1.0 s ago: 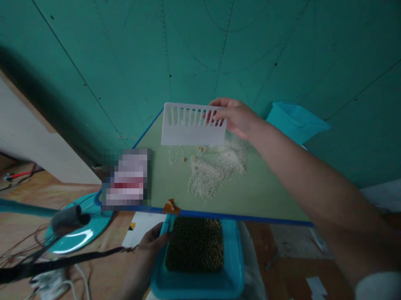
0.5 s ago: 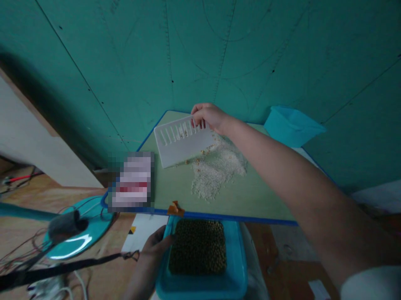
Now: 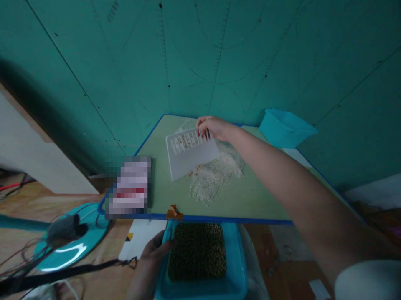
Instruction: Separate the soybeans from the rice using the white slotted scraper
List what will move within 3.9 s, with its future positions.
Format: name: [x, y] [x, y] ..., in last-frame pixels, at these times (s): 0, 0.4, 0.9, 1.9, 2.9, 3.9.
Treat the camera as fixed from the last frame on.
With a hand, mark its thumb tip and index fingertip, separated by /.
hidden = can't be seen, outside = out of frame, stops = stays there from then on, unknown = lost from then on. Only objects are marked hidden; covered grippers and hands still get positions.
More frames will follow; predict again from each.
white slotted scraper: [192, 152] [202, 162] [223, 153] [220, 159] [214, 168] [215, 173]
pile of rice and soybeans: [212, 168] [219, 173] [200, 160] [199, 160] [201, 144] [201, 144]
right hand: [203, 134]/[200, 129] [211, 138]/[207, 134] [243, 145]/[243, 136] [239, 152]/[238, 143] [230, 158]/[228, 148] [231, 162]/[228, 152]

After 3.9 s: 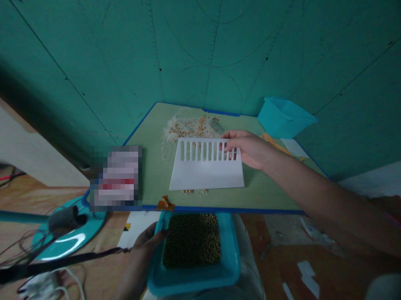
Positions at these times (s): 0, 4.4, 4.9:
white slotted scraper: [207, 163] [224, 161] [223, 164]
right hand: [225, 152]/[222, 141] [240, 147]/[238, 142] [239, 149]/[237, 143]

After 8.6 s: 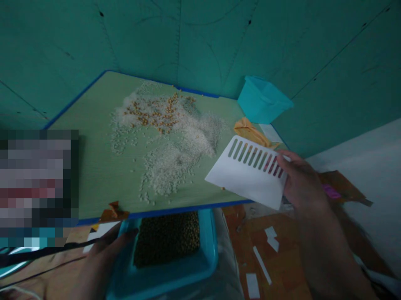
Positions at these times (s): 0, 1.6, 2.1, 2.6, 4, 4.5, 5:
white slotted scraper: [252, 171] [175, 229] [104, 145] [219, 104] [228, 134] [226, 137] [231, 144]
pile of rice and soybeans: [170, 135] [170, 135] [171, 122] [161, 125] stops
right hand: [274, 155]/[275, 154] [221, 245]/[199, 262] [133, 168]/[115, 165] [235, 101]/[238, 89] [244, 115]/[245, 112] [242, 119]/[243, 115] [242, 124]/[243, 120]

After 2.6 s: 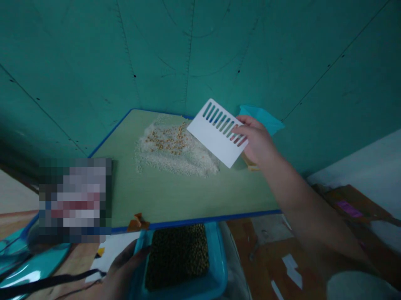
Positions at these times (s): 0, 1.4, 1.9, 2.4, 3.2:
white slotted scraper: [219, 133] [229, 154] [227, 157] [232, 162] [217, 168]
right hand: [231, 130]/[233, 122] [240, 139]/[242, 136] [239, 142]/[240, 138] [240, 145]/[240, 142] [228, 152]/[229, 147]

